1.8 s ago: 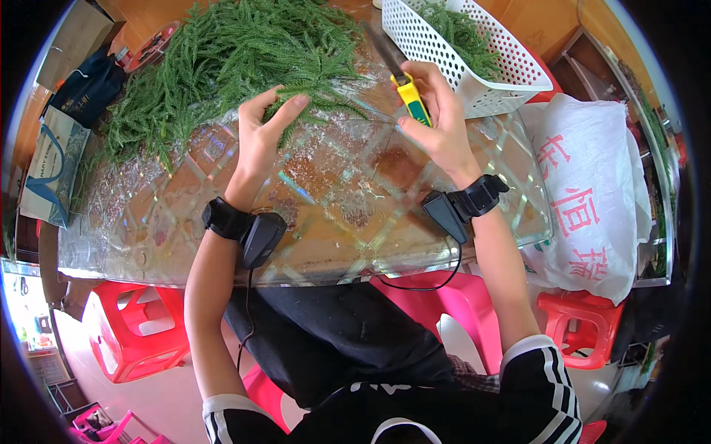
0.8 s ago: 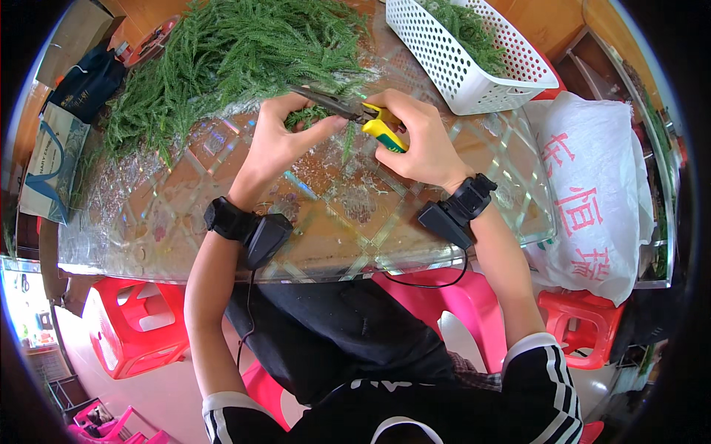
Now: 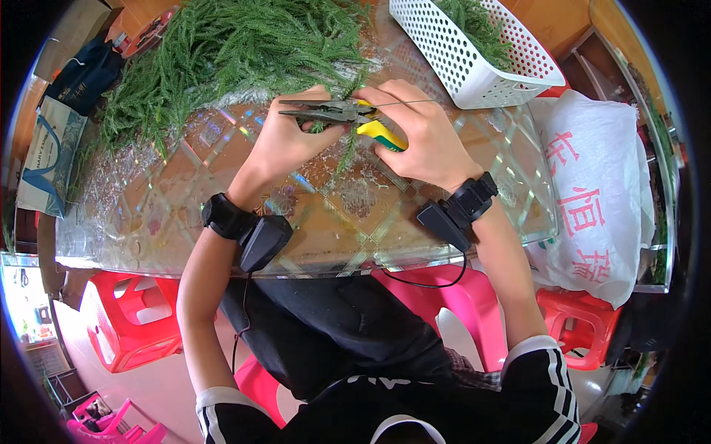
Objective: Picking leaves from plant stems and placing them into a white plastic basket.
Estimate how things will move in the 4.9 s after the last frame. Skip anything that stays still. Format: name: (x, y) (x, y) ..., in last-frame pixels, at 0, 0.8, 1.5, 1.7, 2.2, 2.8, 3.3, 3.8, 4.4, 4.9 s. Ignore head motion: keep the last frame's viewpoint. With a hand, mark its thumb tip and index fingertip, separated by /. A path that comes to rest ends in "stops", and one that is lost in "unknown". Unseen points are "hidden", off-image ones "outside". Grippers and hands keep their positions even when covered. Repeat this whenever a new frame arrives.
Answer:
yellow and green handled pliers: (362, 115) (380, 101) (370, 109) (367, 115) (369, 126) (368, 126) (371, 114) (366, 126) (369, 136) (377, 122)
small green sprig on wire stem: (342, 124) (349, 113) (337, 136) (335, 141) (342, 151) (332, 134) (337, 131) (333, 151) (337, 156) (331, 145)
left hand: (343, 133)/(332, 121) (314, 87)/(336, 98) (304, 102)/(322, 90) (316, 108)/(334, 100) (312, 108)/(311, 129) (307, 88)/(331, 108) (313, 80)/(328, 109) (316, 94)/(328, 125) (317, 96)/(333, 128) (311, 88)/(332, 120)
right hand: (381, 141)/(361, 94) (389, 129)/(376, 83) (390, 128)/(366, 72) (386, 132)/(362, 77) (384, 135)/(357, 82) (385, 169)/(354, 140) (378, 153)/(354, 116) (377, 142)/(355, 90) (386, 147)/(383, 116) (384, 140)/(378, 104)

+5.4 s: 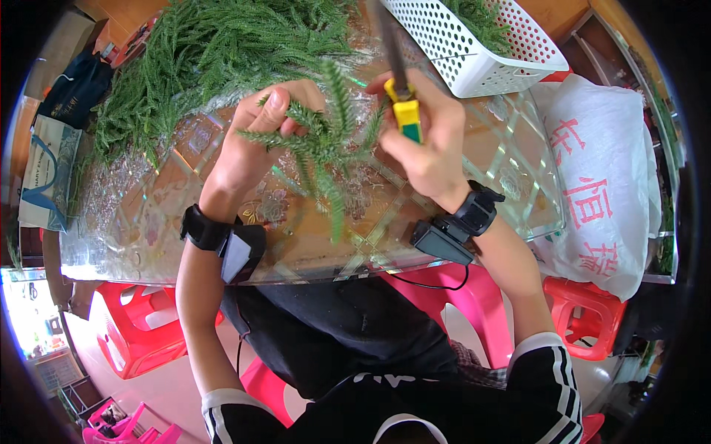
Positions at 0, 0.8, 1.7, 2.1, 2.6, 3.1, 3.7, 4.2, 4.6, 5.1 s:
yellow and green handled pliers: (401, 91) (395, 89) (407, 98) (415, 104) stops
small green sprig on wire stem: (322, 142) (325, 116) (342, 114) (318, 118) (329, 128) (356, 107) outside hidden hidden hidden
left hand: (279, 81)/(302, 123) (285, 77)/(321, 92) (323, 74)/(334, 100) (309, 69)/(323, 81) (317, 88)/(324, 110) (300, 66)/(351, 92) (275, 56)/(324, 71) (239, 51)/(282, 59) (187, 75)/(200, 66) (167, 96)/(165, 97)
right hand: (391, 129)/(377, 91) (398, 104)/(407, 74) (368, 105)/(346, 82) (345, 100)/(328, 82) (351, 103)/(337, 97) (363, 86)/(367, 77) (435, 22)/outside unknown

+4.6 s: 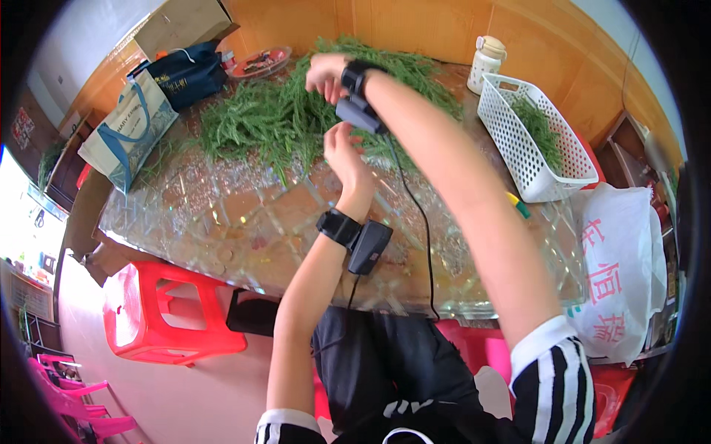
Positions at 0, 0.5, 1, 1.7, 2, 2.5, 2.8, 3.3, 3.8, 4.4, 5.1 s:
long green fern-like sprig: hidden (355, 50) outside hidden hidden hidden hidden hidden (435, 155) (430, 142) (424, 145)
left hand: (345, 123)/(355, 121) (317, 131)/(312, 130) (320, 134)/(315, 134) (411, 127)/(417, 122) (411, 145)/(407, 129) (403, 140)/(393, 122) (404, 134)/(394, 118) (385, 130)/(377, 115) (413, 140)/(416, 120) (448, 185)/(464, 178) (453, 199)/(471, 191)
right hand: (305, 91)/(319, 91) (358, 49)/(360, 56) (410, 46)/(407, 46) (418, 167)/(405, 146) (450, 177)/(451, 165) (466, 344)/(467, 336) (422, 342)/(424, 335) (456, 183)/(453, 198) (478, 166)/(470, 180) (474, 168)/(463, 175) (470, 170)/(458, 169)

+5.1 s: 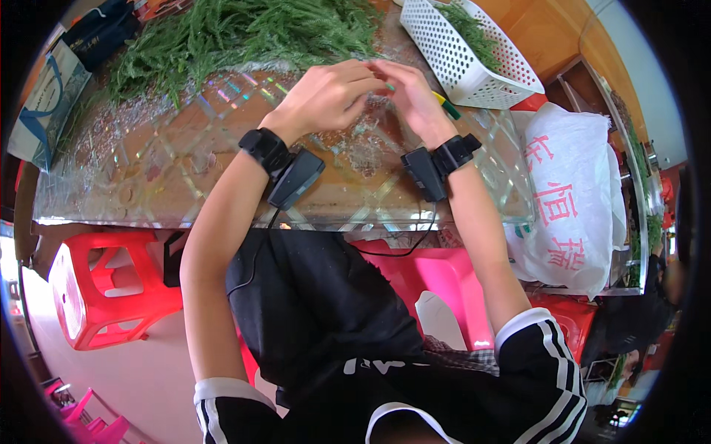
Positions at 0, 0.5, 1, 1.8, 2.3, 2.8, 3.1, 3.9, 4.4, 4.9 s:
long green fern-like sprig: (322, 42) (362, 24) outside (310, 21) outside outside (329, 39) (323, 25) (320, 7) outside
left hand: (359, 95)/(380, 84) (358, 106)/(403, 95) (355, 87)/(392, 63) (357, 89)/(393, 65) (352, 83)/(390, 61) (352, 79)/(390, 58) (354, 89)/(391, 66) (355, 88)/(389, 54) (347, 78)/(364, 47) (349, 83)/(366, 56)
right hand: (380, 65)/(365, 65) (394, 53)/(382, 48) (433, 48)/(430, 36) (406, 58)/(403, 51) (434, 47)/(422, 40) (421, 50)/(409, 50) (390, 70)/(383, 71) (387, 78)/(380, 77) (370, 84)/(357, 83) (375, 97)/(365, 90)

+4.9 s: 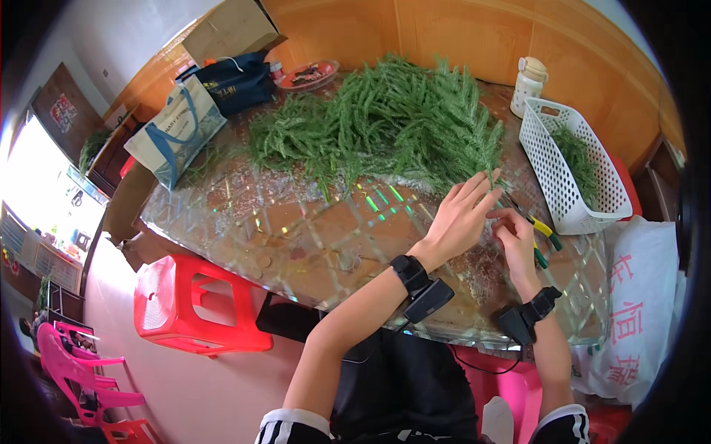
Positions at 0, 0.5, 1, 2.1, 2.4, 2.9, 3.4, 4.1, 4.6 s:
long green fern-like sprig: (467, 120) (456, 123) (450, 135) (454, 105) (454, 106) (453, 95) (467, 104) (510, 153) (502, 164)
left hand: (478, 213)/(496, 191) (483, 213)/(502, 190) (486, 212)/(505, 187) (461, 192)/(469, 180) (457, 188)/(465, 175) (457, 180)/(459, 175) (453, 178)/(455, 177) (442, 175)/(449, 174) (443, 176)/(449, 176)
right hand: (497, 226)/(490, 219) (513, 216)/(512, 209) (522, 209)/(520, 201) (499, 218)/(495, 202) (493, 220)/(490, 204) (505, 211)/(501, 200) (509, 210)/(504, 200) (522, 195)/(517, 189) (523, 197)/(515, 190)

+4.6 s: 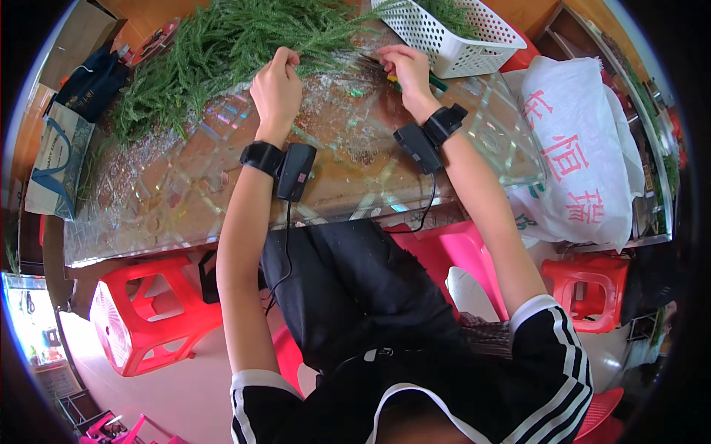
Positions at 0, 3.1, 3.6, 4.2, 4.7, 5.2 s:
long green fern-like sprig: (347, 29) (346, 31) (346, 31) (346, 30) (345, 31) (313, 17)
left hand: (286, 62)/(292, 59) (295, 64)/(301, 63) (294, 65)/(299, 64) (292, 65)/(298, 65) (295, 66)/(300, 65) (276, 68)/(258, 45)

